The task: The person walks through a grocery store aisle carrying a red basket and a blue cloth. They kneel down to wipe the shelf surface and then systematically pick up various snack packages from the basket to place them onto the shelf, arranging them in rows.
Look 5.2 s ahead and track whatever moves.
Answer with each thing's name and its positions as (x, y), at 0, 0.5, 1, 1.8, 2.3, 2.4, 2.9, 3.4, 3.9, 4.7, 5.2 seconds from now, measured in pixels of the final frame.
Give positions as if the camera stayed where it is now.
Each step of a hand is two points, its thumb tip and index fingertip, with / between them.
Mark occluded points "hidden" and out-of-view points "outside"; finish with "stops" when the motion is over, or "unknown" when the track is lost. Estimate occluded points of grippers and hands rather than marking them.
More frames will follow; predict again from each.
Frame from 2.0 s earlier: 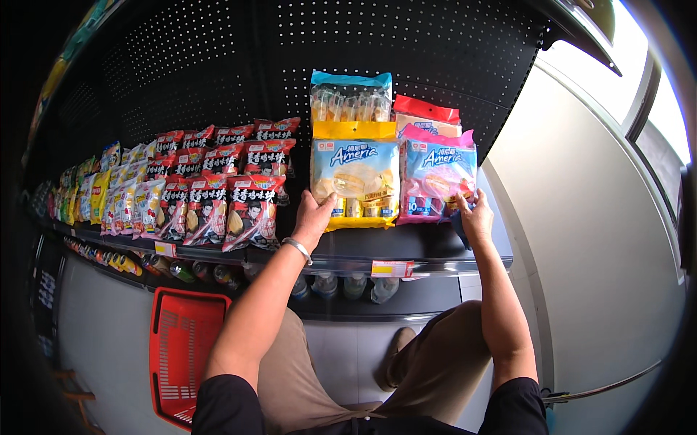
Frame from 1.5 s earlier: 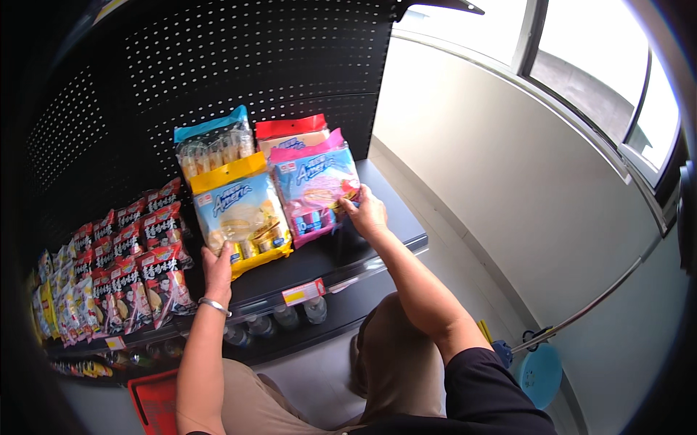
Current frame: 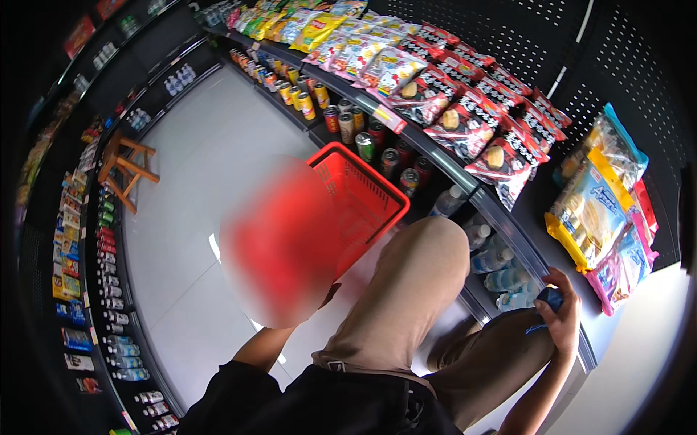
red shopping basket: (318, 223) (313, 228) (318, 231) (316, 230) (304, 230) (307, 227) (322, 216) stops
blue cloth: (548, 302) (531, 270) (532, 272) (524, 266) (537, 282) (539, 284) (556, 268) (518, 214) (520, 208) (487, 209) (499, 193)
red and black snack bag: (509, 159) (509, 159) (509, 159) (509, 159) (509, 159) (509, 159) (509, 159) (524, 155) (534, 157) (347, 150) (386, 167)
left hand: (338, 285)/(330, 273) (335, 281)/(337, 275) (336, 286)/(338, 281) (339, 288)/(336, 279) (316, 291)/(310, 296) (316, 293)/(310, 296) (363, 175)/(365, 172) (506, 175)/(496, 134) (513, 166)/(507, 143) (326, 178)/(320, 168) (341, 167)/(337, 159)
right hand: (542, 307)/(555, 275) (529, 270)/(534, 245) (532, 272)/(536, 248) (525, 264)/(527, 242) (536, 281)/(542, 255) (538, 284)/(545, 258) (554, 264)/(562, 238) (524, 190)/(528, 185) (526, 182)/(528, 178) (482, 194)/(485, 178) (499, 176)/(506, 162)

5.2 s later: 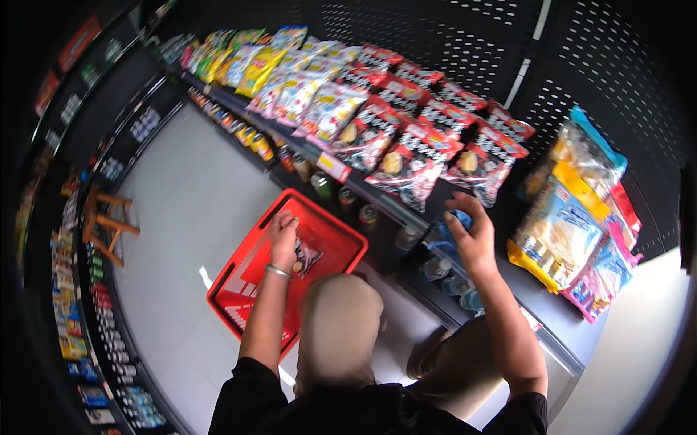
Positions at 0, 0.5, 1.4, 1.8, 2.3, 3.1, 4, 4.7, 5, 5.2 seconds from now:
blue cloth: (449, 233) (421, 227) (428, 234) (438, 233) (485, 205) (471, 218) (463, 230) (474, 208) (485, 185) (477, 186)
red and black snack bag: (415, 163) (418, 161) (306, 210) (304, 252) hidden hidden hidden hidden hidden hidden
red and black snack bag: (486, 162) (486, 162) (486, 162) (486, 162) (486, 162) (463, 166) (284, 249) hidden hidden hidden
red and black snack bag: (509, 124) (509, 124) (509, 124) (509, 124) (509, 124) (509, 124) (509, 124) (509, 124) (509, 124) (499, 134)
left hand: (294, 219)/(289, 209) (388, 175)/(380, 151) (296, 201)/(296, 195) (274, 232)/(268, 234) (409, 166)/(409, 150) (460, 174)/(455, 164) (291, 256)/(280, 250) (393, 169)/(396, 157) (482, 151)/(471, 127) (483, 148)/(468, 125)
right hand: (446, 216)/(454, 197) (423, 198)/(434, 185) (425, 219)/(432, 199) (436, 214)/(442, 196) (491, 187)/(505, 178) (475, 192)/(481, 188) (457, 206)/(457, 201) (486, 184)/(492, 179) (499, 166)/(516, 169) (494, 163)/(511, 166)

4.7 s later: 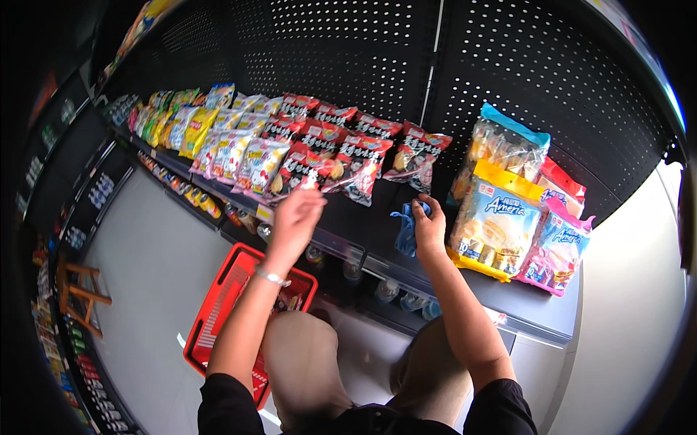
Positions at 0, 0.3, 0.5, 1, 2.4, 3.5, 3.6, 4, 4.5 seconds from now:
blue cloth: (408, 227) (418, 204) (411, 206) (412, 195) (319, 297) (369, 226) (367, 227) (373, 235) (376, 226)
red and black snack bag: (417, 156) (417, 156) (420, 155) (426, 141) (277, 302) hidden hidden hidden hidden
red and black snack bag: (358, 165) (358, 165) (358, 165) (358, 165) (358, 165) (358, 165) (358, 166) (375, 185) (361, 179)
left hand: (322, 210)/(322, 198) (405, 174)/(392, 154) (408, 171)/(391, 153) (423, 146)/(404, 133) (263, 312)/(257, 308) (346, 192)/(332, 173) (348, 188)/(333, 172) (351, 199)/(347, 189) (339, 182)/(336, 174)
right hand: (414, 204)/(420, 197) (426, 183)/(445, 181) (423, 182)/(441, 180) (420, 169)/(429, 166) (307, 294)/(304, 284) (368, 203)/(383, 190) (366, 204)/(381, 190) (362, 207)/(381, 201) (364, 206)/(373, 194)

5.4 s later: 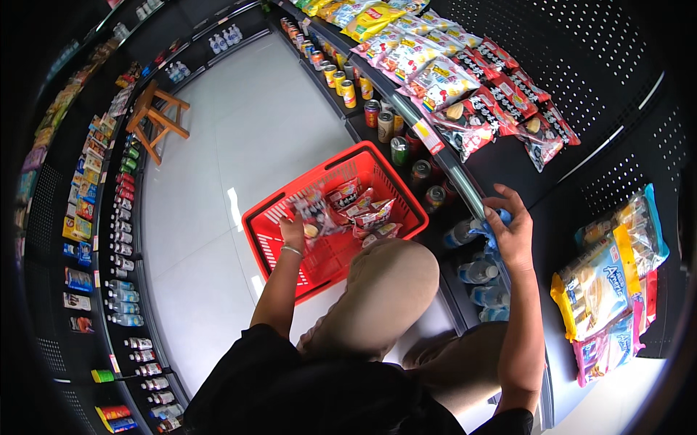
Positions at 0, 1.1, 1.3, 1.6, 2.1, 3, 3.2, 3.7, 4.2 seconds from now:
red shopping basket: (333, 220) (312, 168) (311, 167) (323, 167) (335, 154) (342, 160) (336, 153) (326, 147) (313, 148)
blue cloth: (490, 228) (477, 252) (432, 285) (375, 363) hidden hidden hidden hidden hidden
red and black snack bag: (314, 214) (298, 178) hidden hidden hidden hidden hidden hidden hidden
left hand: (299, 210)/(291, 215) (326, 202)/(318, 196) (323, 211)/(316, 202) (308, 213)/(311, 197) (298, 207)/(298, 204) (309, 215)/(312, 208) (307, 220)/(310, 212) (307, 230)/(312, 220) (325, 229)/(326, 224)
right hand: (486, 211)/(497, 188) (470, 241)/(476, 223) (422, 281)/(426, 265) (362, 358)/(367, 350) (374, 319)/(378, 316) (345, 386)/(337, 388) (358, 358)/(354, 357) (365, 281)/(364, 278) (353, 257)/(355, 251)

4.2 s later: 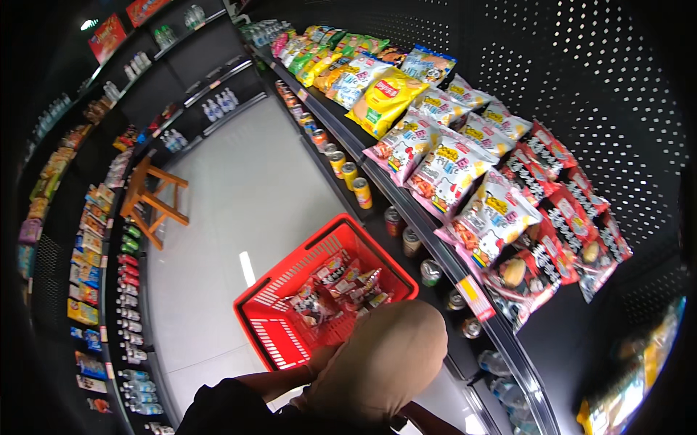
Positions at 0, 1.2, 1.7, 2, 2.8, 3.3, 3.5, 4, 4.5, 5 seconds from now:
blue cloth: hidden (437, 411) (592, 304) (584, 297) (569, 293) (586, 303) (579, 307) (584, 304) (477, 320) (502, 308)
red and black snack bag: (602, 256) (602, 256) (602, 256) (602, 256) (597, 249) (618, 251) (596, 236) (598, 232) (378, 242) (315, 290)
left hand: (346, 358)/(346, 348) (335, 343)/(337, 336) (337, 332)/(336, 323) (344, 288)/(346, 288) (584, 284)/(581, 260) (598, 270)/(595, 234) (600, 254)/(595, 238) (598, 254)/(596, 224) (369, 256)/(361, 236) (310, 292)/(304, 287)
right hand: (378, 379)/(379, 369) (421, 399)/(432, 381) (610, 273)/(609, 266) (601, 278)/(607, 279) (590, 272)/(593, 277) (614, 282)/(612, 281) (605, 275)/(603, 268) (607, 268)/(613, 253) (467, 297)/(490, 254) (491, 282)/(505, 252)

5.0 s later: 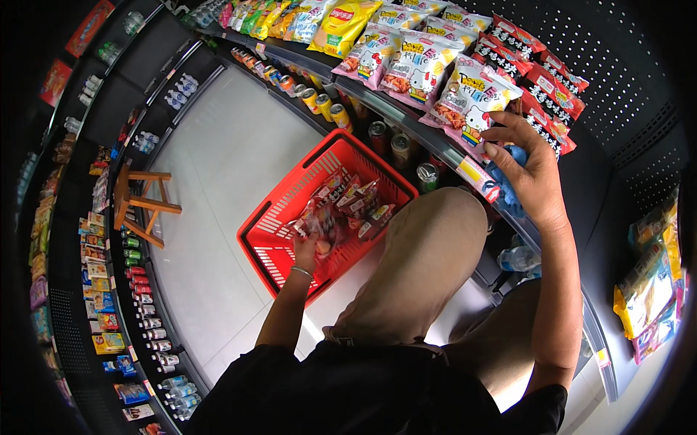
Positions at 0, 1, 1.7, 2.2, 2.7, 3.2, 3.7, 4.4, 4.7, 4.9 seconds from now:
blue cloth: (509, 174) (544, 202) (560, 193) (566, 180) (563, 183) (568, 187) (550, 180) (542, 172) (564, 175) (566, 166)
red and black snack bag: (543, 130) (526, 148) (537, 138) (455, 87) (329, 227) (327, 221) hidden hidden hidden hidden
red and black snack bag: (552, 97) (552, 97) (552, 97) (552, 97) (552, 97) (552, 97) (552, 97) (547, 109) (567, 100) (563, 82)
left hand: (314, 229)/(306, 226) (532, 146)/(509, 108) (542, 120)/(535, 114) (441, 83)/(431, 71) (313, 223)/(308, 221) (323, 243)/(321, 242) (487, 126)/(488, 94) (531, 112)/(510, 87) (549, 100)/(539, 98) (535, 81)/(524, 84)
right hand: (490, 147)/(494, 117) (540, 154)/(541, 162) (561, 139)/(560, 136) (577, 130)/(569, 121) (569, 136)/(561, 131) (570, 137)/(564, 133) (559, 144)/(561, 143) (553, 138)/(556, 138) (576, 138)/(575, 135) (581, 126)/(575, 121)

